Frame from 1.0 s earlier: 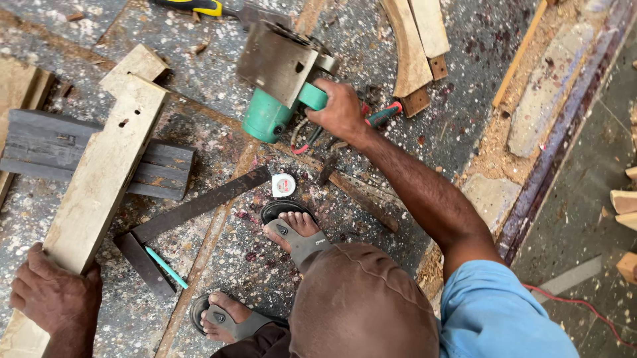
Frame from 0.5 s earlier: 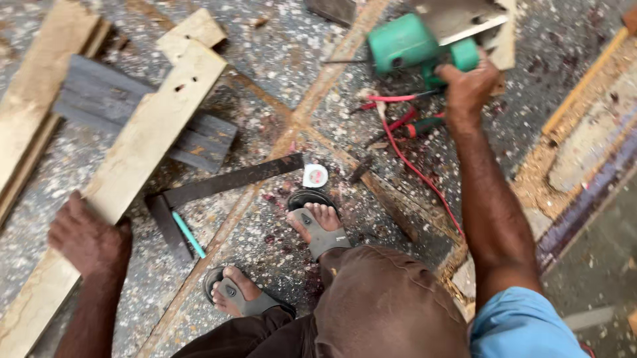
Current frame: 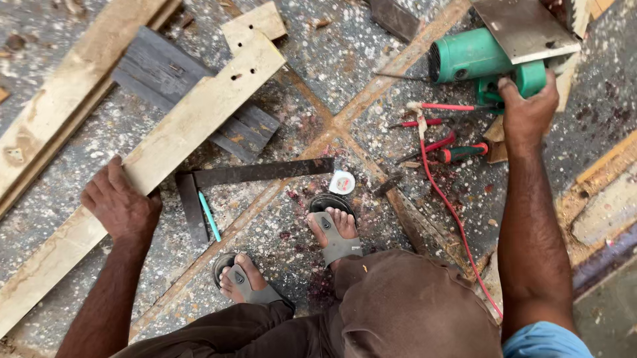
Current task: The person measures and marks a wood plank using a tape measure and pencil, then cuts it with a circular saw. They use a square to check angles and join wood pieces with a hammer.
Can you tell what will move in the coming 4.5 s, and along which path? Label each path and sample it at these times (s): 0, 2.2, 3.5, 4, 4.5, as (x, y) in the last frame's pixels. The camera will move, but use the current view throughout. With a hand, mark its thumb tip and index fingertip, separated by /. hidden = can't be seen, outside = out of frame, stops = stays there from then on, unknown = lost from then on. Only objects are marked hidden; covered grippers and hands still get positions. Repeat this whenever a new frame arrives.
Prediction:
green circular saw: (503, 52) (367, 170) (432, 99) stops
orange-red handled screwdriver: hidden (195, 348) (225, 143) (257, 164) (241, 149)
left hand: (151, 200)/(116, 164) (209, 343)/(201, 345) (205, 174)/(165, 135) (204, 171)/(165, 134) (204, 169)/(164, 134)
right hand: (503, 87)/(523, 71) (273, 172)/(270, 156) (271, 158)/(251, 153) (271, 158)/(255, 151) (247, 152)/(240, 135)

